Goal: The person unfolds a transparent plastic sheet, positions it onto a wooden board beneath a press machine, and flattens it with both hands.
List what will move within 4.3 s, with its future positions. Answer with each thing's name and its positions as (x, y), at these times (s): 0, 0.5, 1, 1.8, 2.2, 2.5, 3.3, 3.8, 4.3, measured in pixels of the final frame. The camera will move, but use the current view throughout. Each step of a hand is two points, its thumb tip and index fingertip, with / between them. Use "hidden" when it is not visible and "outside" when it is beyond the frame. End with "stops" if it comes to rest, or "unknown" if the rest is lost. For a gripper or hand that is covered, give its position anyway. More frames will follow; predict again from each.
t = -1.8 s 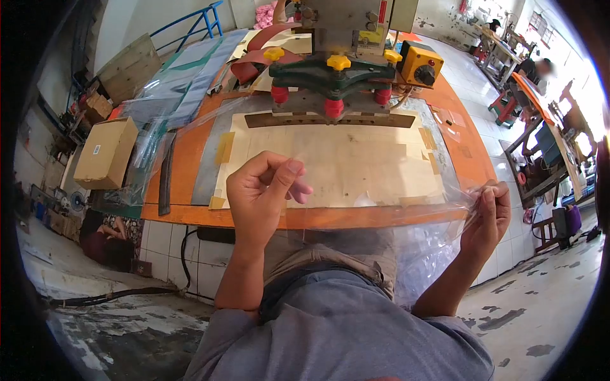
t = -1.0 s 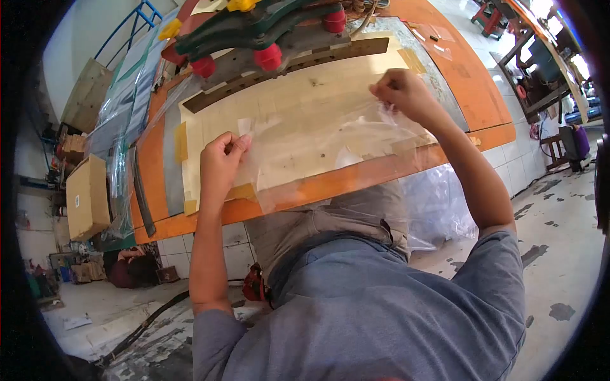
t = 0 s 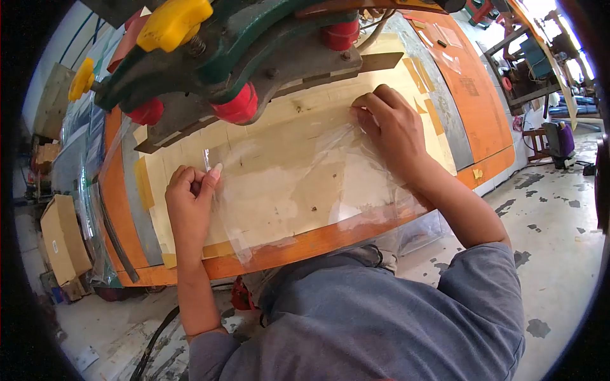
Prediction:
left hand: (217, 169)/(203, 188) (216, 169)/(202, 187) (218, 146)/(202, 164) (218, 151)/(208, 138) (215, 164)/(209, 142) (219, 168)/(210, 138) stops
right hand: (357, 113)/(361, 110) (358, 123)/(357, 112) (362, 106)/(357, 92) (360, 105)/(357, 92) (362, 105)/(358, 93) (363, 108)/(360, 95) (362, 107)/(360, 92) (363, 104)/(361, 94) (364, 101)/(361, 93)

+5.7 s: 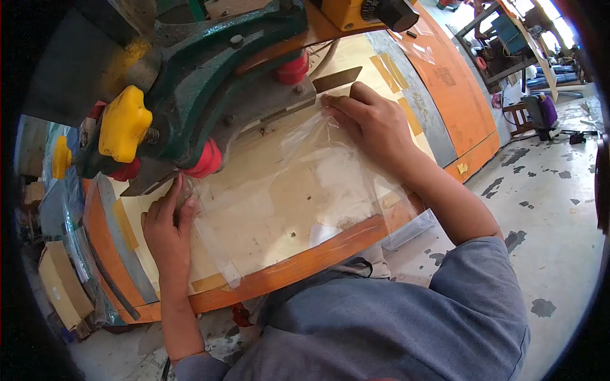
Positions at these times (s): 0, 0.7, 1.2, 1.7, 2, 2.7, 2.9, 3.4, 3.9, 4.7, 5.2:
transparent plastic sheet: (286, 195) (289, 192) (287, 192) (281, 200) (277, 207) (280, 207) (279, 206) (279, 206) (280, 206) (284, 218) (286, 218)
left hand: (192, 200)/(179, 177) (190, 201)/(176, 180) (188, 204)/(177, 181) (191, 203)/(180, 176) (194, 201)/(179, 175) (196, 199)/(180, 176) (196, 199)/(180, 175) (197, 199)/(181, 175) (197, 200)/(180, 175) (201, 224)/(196, 203) (201, 230)/(195, 206)
right hand: (333, 116)/(330, 104) (334, 117)/(329, 104) (333, 114)/(330, 103) (338, 114)/(331, 104) (337, 112)/(329, 101) (334, 109)/(327, 96) (335, 109)/(327, 96) (333, 109)/(327, 96) (335, 109)/(329, 98) (333, 131)/(330, 114) (331, 154)/(330, 113)

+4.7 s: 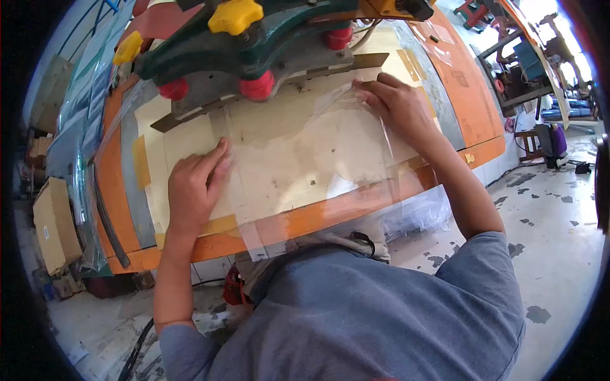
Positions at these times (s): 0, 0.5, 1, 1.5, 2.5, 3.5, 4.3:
left hand: (225, 162)/(226, 140) (223, 169)/(223, 144) (223, 168)/(223, 144) (223, 168)/(223, 143) (223, 169)/(223, 143) (223, 167)/(220, 123) (227, 166)/(220, 125)
right hand: (361, 98)/(360, 86) (358, 117)/(361, 84) (358, 116)/(361, 82) (358, 116)/(361, 84) (358, 117)/(360, 84) (347, 112)/(360, 73) (356, 108)/(366, 74)

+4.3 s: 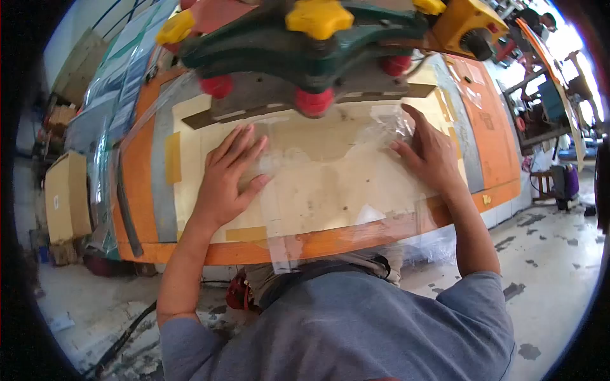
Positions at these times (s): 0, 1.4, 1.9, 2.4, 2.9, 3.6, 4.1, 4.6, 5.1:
transparent plastic sheet: (339, 185) (342, 187) (338, 185) (339, 184) (344, 188) (339, 189) (339, 192) (335, 200) (355, 207)
left hand: (265, 179)/(264, 139) (267, 179)/(265, 137) (265, 181)/(264, 138) (266, 181)/(264, 138) (265, 180)/(263, 140) (249, 165)/(249, 174) (241, 158)/(239, 168) (224, 167)/(214, 134) (185, 174)/(177, 130)
right hand: (393, 143)/(405, 111) (403, 124)/(408, 121) (402, 131)/(406, 126) (401, 133)/(396, 123) (403, 145)/(407, 141) (403, 124)/(399, 131) (406, 131)/(409, 148) (441, 157)/(442, 174) (506, 146)/(495, 165)

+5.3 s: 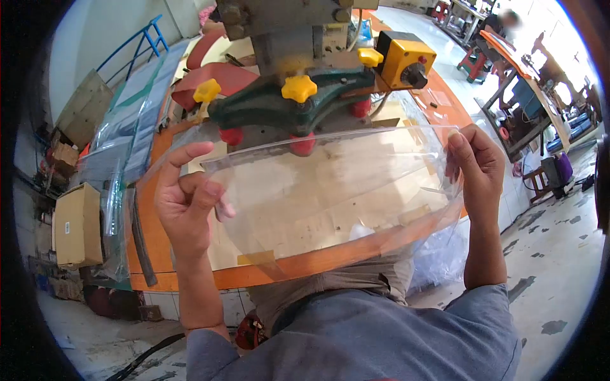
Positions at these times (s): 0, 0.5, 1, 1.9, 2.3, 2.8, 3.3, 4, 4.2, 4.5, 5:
transparent plastic sheet: (341, 200) (352, 210) (342, 244) (315, 319) (336, 346) (359, 336) (354, 334) (242, 274) (245, 279) (264, 290) (311, 295)
left hand: (211, 181)/(201, 146) (234, 189)/(208, 148) (231, 211)/(239, 207) (188, 332)/(237, 331) (311, 347)/(351, 312) (312, 314)/(345, 299) (302, 305)/(315, 304) (167, 314)/(165, 318) (171, 312)/(184, 332) (183, 332)/(214, 356) (216, 360)/(219, 350)
right hand: (454, 134)/(451, 153) (461, 136)/(455, 153) (465, 177)/(457, 188) (383, 269)/(392, 260) (347, 330)/(354, 314) (346, 330)/(352, 312) (370, 317)/(374, 297) (341, 320)/(334, 289) (338, 303)/(332, 257) (347, 275)/(329, 239) (425, 276)/(402, 227)

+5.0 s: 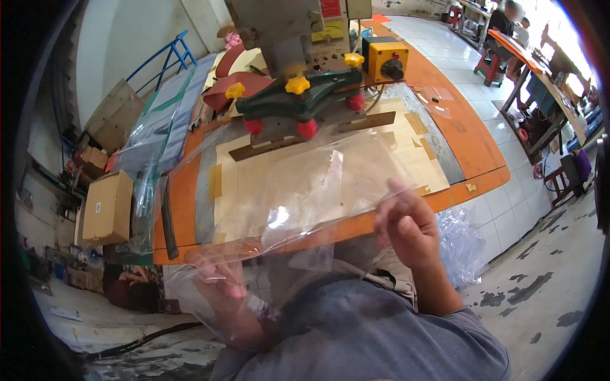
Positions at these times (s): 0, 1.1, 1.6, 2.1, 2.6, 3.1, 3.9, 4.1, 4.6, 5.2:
transparent plastic sheet: (295, 224) (398, 218) (409, 231) (384, 227) (400, 226) (395, 214) (424, 244) (428, 246) (443, 239) (445, 248)
left hand: (210, 286)/(215, 275) (248, 218)/(277, 235) (283, 233)/(343, 267) (279, 246)/(308, 233) (299, 238)/(320, 226) (312, 232)/(331, 210) (386, 235)/(392, 212) (395, 241)/(400, 210) (352, 258)/(338, 231) (341, 260)/(355, 212)
right hand: (403, 223)/(381, 182) (497, 197)/(510, 162) (520, 199)/(528, 170) (509, 179)/(513, 153) (512, 167)/(510, 148) (480, 160)/(473, 152) (404, 230)/(405, 205) (408, 230)/(414, 211) (496, 177)/(502, 168) (526, 184)/(524, 181)

